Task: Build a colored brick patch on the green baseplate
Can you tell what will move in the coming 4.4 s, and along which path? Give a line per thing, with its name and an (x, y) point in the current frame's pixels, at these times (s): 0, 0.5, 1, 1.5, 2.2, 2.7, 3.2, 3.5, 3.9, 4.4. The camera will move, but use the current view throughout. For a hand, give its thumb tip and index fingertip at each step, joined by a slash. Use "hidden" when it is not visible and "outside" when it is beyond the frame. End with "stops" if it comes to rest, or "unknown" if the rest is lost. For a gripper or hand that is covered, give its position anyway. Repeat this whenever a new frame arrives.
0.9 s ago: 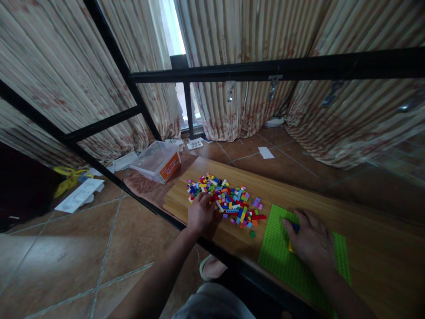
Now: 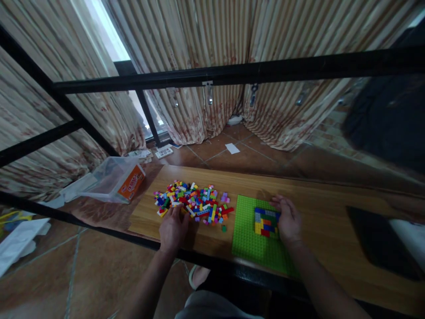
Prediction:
left hand: (187, 213)/(184, 205) (182, 212)/(182, 205) (189, 221)/(187, 209) (208, 222)/(209, 208) (256, 217)/(265, 204) (257, 216)/(266, 208) (257, 217)/(263, 210) (258, 219)/(264, 202) (251, 223)/(254, 208) (249, 246)/(256, 238)
right hand: (283, 200)/(276, 198) (282, 200)/(275, 199) (276, 201)/(273, 201) (275, 201)/(272, 201) (276, 200)/(271, 200) (275, 202)/(270, 200) (274, 203)/(269, 202) (270, 204)/(268, 202) (262, 207)/(264, 205) (259, 210)/(261, 212)

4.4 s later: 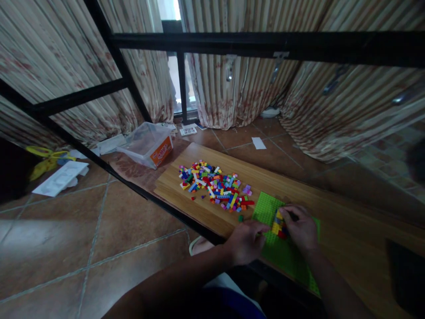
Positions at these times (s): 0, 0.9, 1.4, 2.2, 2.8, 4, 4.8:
left hand: (262, 238)/(272, 233) (192, 189)/(181, 178) (199, 179)/(190, 172) (209, 194)/(205, 183) (219, 210)/(217, 192) (208, 203)/(216, 195) (229, 204)/(231, 210)
right hand: (281, 209)/(281, 212) (271, 212)/(274, 205) (234, 213)/(237, 203) (227, 199)/(231, 187) (230, 203)/(229, 192) (227, 209)/(225, 205) (230, 208)/(230, 202)

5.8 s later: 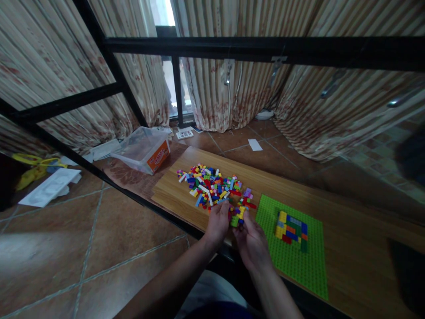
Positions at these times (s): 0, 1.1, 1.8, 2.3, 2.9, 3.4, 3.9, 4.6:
handful of colored bricks: (237, 216) (242, 203) (242, 204) (242, 207) hidden hidden hidden hidden
dark blue brick: hidden hidden hidden hidden (250, 218) (252, 227) (246, 213) (245, 212)
left hand: (228, 200)/(233, 211) (239, 196)/(241, 202) (243, 199)/(241, 207) (242, 207)/(244, 209) (225, 210)/(229, 204) (213, 219)/(207, 200) (220, 211)/(214, 192) (219, 210)/(218, 199)
right hand: (246, 211)/(239, 211) (242, 206)/(240, 203) (240, 207)/(239, 203) (246, 207)/(242, 205) (238, 211)/(239, 209) (242, 222)/(246, 216) (239, 206)/(239, 202) (249, 197)/(248, 198)

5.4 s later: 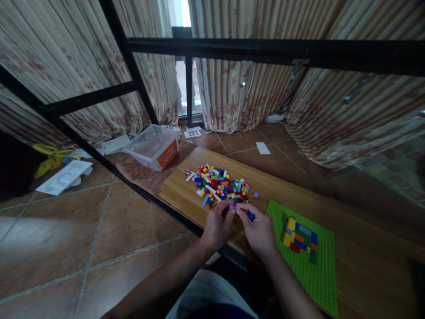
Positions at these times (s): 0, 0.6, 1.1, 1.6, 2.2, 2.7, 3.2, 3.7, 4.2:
dark blue brick: (251, 215) (246, 214) (242, 214) (247, 208) hidden hidden (252, 215) (268, 239) (298, 222)
small purple brick: (232, 206) (225, 201) (227, 205) (233, 201) hidden hidden hidden hidden hidden
left hand: (236, 210)/(237, 208) (229, 204)/(230, 200) (231, 207)/(233, 203) (231, 205)/(231, 204) (221, 203)/(224, 196) (196, 185)/(198, 178) (215, 200)/(218, 203) (266, 232)/(258, 245) (284, 211)/(289, 210)
right hand: (238, 209)/(234, 207) (239, 200)/(234, 198) (232, 207)/(227, 205) (239, 202)/(236, 201) (236, 189)/(234, 192) (241, 193)/(238, 195) (241, 208)/(237, 200) (273, 243)/(267, 235) (304, 225)/(300, 221)

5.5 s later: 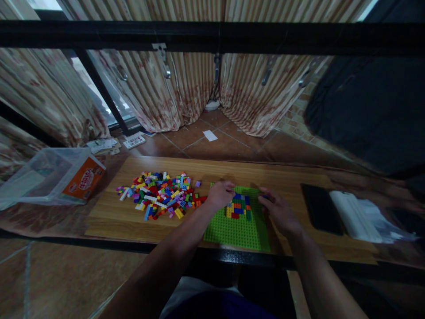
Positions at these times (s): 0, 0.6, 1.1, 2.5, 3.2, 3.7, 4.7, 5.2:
dark blue brick: hidden (256, 203) (242, 209) (229, 209) stops
left hand: (232, 194)/(235, 189) (239, 195)/(239, 190) (224, 188)/(229, 185) (225, 213)/(228, 200) (226, 215)/(227, 201) (226, 215)/(227, 201) (228, 219)/(232, 208) (219, 214)/(222, 201)
right hand: (256, 198)/(257, 189) (254, 209)/(255, 199) (239, 211)/(242, 203) (235, 209)/(232, 208) (234, 208)/(232, 209) (234, 206)/(232, 208) (234, 206)/(233, 209) (243, 208)/(243, 201)

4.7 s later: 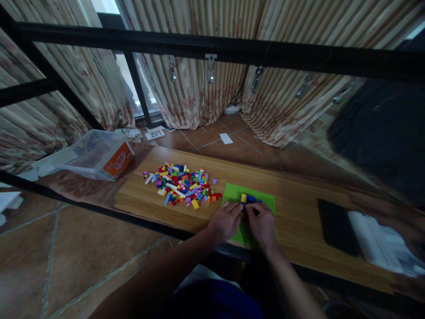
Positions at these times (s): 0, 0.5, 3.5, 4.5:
left hand: (241, 216)/(246, 207) (234, 210)/(238, 198) (160, 175)/(162, 171) (157, 177)/(162, 175)
right hand: (249, 205)/(246, 208) (258, 208)/(258, 202) (237, 193)/(240, 186) (206, 177)/(206, 175)

